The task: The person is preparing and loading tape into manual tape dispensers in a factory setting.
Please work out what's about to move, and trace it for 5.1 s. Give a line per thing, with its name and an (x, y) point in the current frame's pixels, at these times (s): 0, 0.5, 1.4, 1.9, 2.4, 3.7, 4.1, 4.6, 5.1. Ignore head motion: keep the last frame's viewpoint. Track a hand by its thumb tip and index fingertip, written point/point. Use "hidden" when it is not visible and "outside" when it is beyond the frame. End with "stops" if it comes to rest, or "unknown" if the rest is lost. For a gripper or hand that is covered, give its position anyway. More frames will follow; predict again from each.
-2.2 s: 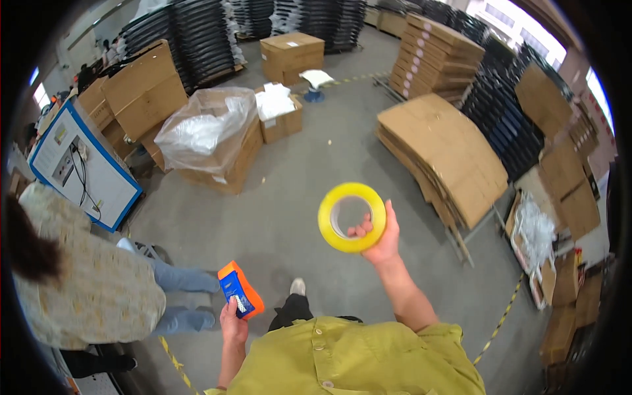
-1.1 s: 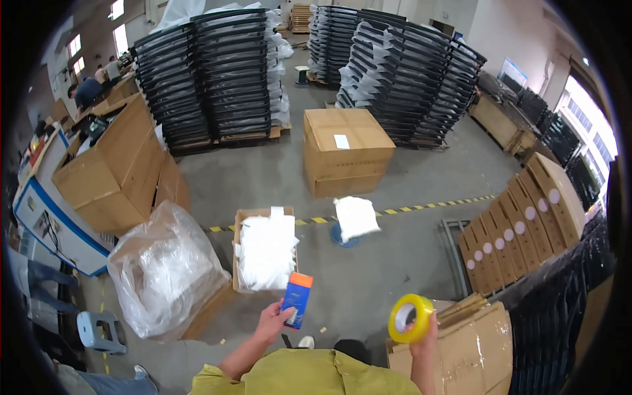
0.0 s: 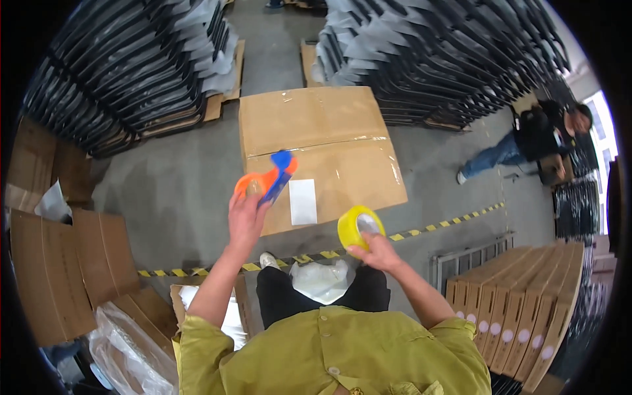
yellow packing tape roll: (361, 229) (349, 163) (333, 204) (350, 241) (367, 238) (339, 267) (331, 270) (331, 273) (332, 279)
orange and blue tape dispenser: (268, 179) (286, 162) stops
left hand: (267, 204)/(262, 198) (286, 176)/(278, 158) (323, 222)/(322, 200) (330, 247)/(331, 235) (318, 287)/(317, 284) (323, 254)/(322, 253) (318, 264)/(314, 262) (323, 256)/(322, 254) (322, 275)/(323, 272)
right hand: (349, 249)/(362, 244) (347, 187)/(350, 174) (361, 221)/(360, 203) (350, 254)/(355, 238) (379, 250)/(378, 233) (336, 279)/(344, 264) (329, 283)/(335, 267) (325, 292)/(326, 279) (335, 282)/(331, 282)

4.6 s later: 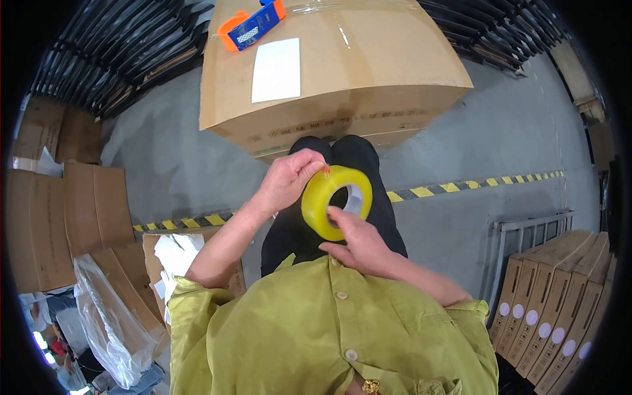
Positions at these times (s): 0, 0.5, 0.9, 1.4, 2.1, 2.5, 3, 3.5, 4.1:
yellow packing tape roll: (337, 202) (337, 214) (338, 195) (337, 203) (336, 203) (331, 198) (329, 192) (333, 194) (335, 195)
orange and blue tape dispenser: (252, 26) (252, 26) (252, 26) (252, 26) (252, 26) (252, 26) (252, 26) (241, 36) (276, 227)
left hand: (320, 164)/(320, 164) (314, 202)/(316, 195) (314, 183)/(312, 167) (312, 185)/(308, 184) (306, 191)/(300, 191) (327, 221)/(323, 216) (263, 63)/(258, 54) (222, 41)/(223, 35) (256, 233)/(263, 200)
right hand: (324, 243)/(329, 216) (342, 221)/(340, 223) (335, 224)/(343, 214) (338, 235)/(344, 221) (331, 218)/(344, 191) (336, 211)/(342, 175) (335, 205)/(336, 196) (353, 209)/(353, 200) (363, 181)/(360, 174)

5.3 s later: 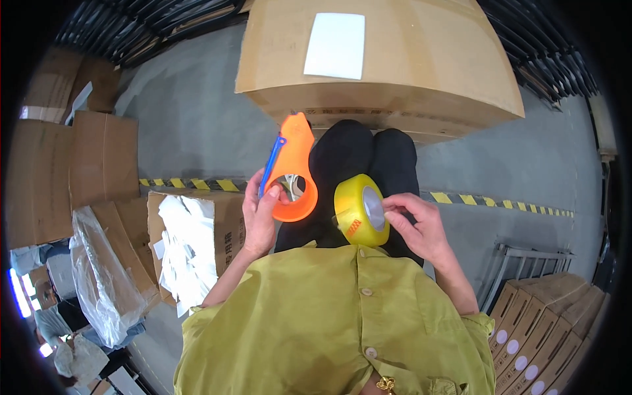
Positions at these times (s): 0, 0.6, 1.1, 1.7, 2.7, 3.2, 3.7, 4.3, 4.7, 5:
yellow packing tape roll: (361, 210) (400, 190) (395, 191) (382, 184) (389, 178) (378, 197) (373, 193) (346, 199) (354, 207) (368, 200)
orange and blue tape dispenser: (289, 169) (303, 177) (365, 221) (334, 215) (356, 232) (332, 225) (342, 202) (400, 215) (416, 187) (406, 190)
left hand: (275, 189)/(272, 170) (277, 191)/(273, 166) (341, 197)/(358, 178) (311, 179)/(329, 174) (381, 212)/(373, 204) (309, 234)/(310, 228) (322, 216)/(335, 215) (392, 234)/(406, 226) (330, 210)/(331, 201) (358, 201)/(365, 197)
right hand: (387, 221)/(387, 207) (416, 206)/(399, 191) (397, 198)/(385, 188) (367, 214)/(365, 193) (387, 218)/(370, 179) (367, 228)/(365, 198) (359, 222)/(354, 206) (415, 228)/(398, 218) (421, 220)/(419, 208) (410, 223)/(407, 211)

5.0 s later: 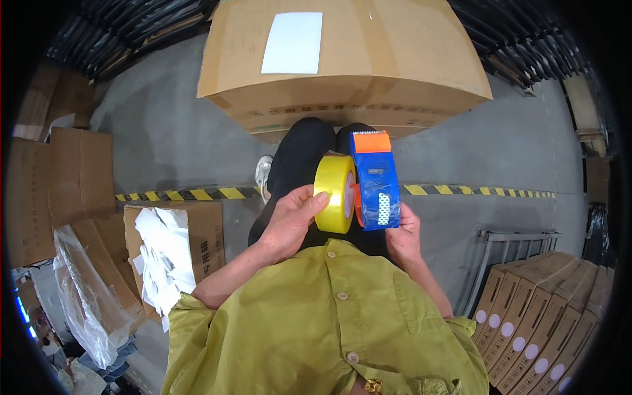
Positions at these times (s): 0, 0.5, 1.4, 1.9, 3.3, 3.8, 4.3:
yellow packing tape roll: (335, 194) (336, 196) (351, 204) (392, 162) (381, 157) (371, 178) (356, 167)
orange and blue tape dispenser: (375, 182) (367, 175) (362, 182) (402, 204) (371, 199) (396, 150) (377, 136)
left hand: (325, 195)/(334, 192) (335, 197)/(338, 195) (357, 218)/(350, 186) (321, 163)/(311, 108) (294, 183)/(312, 103) (370, 176)/(367, 127) (333, 143)/(337, 139)
right hand: (382, 214)/(378, 203) (367, 206)/(362, 196) (386, 179)/(359, 180) (386, 258)/(391, 214) (379, 211)/(376, 187) (435, 171)/(392, 157) (396, 170)/(399, 130)

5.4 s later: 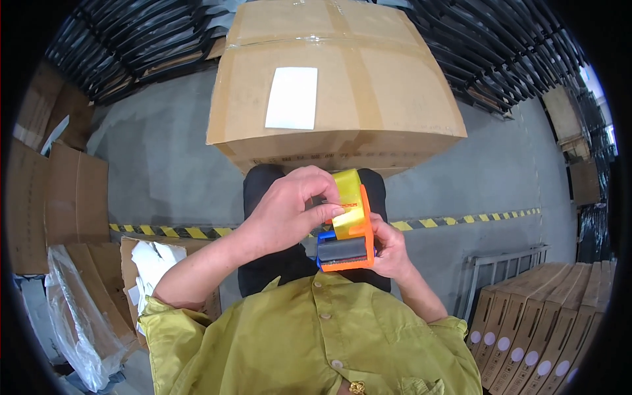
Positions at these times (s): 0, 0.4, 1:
yellow packing tape roll: (346, 200) (344, 210) (342, 223)
orange and blue tape dispenser: (354, 235) (345, 242) (347, 255)
left hand: (340, 213)/(332, 201) (338, 219)/(334, 213) (326, 261)/(330, 250)
right hand: (349, 261)/(353, 229) (346, 269)/(350, 234) (345, 277)/(351, 251)

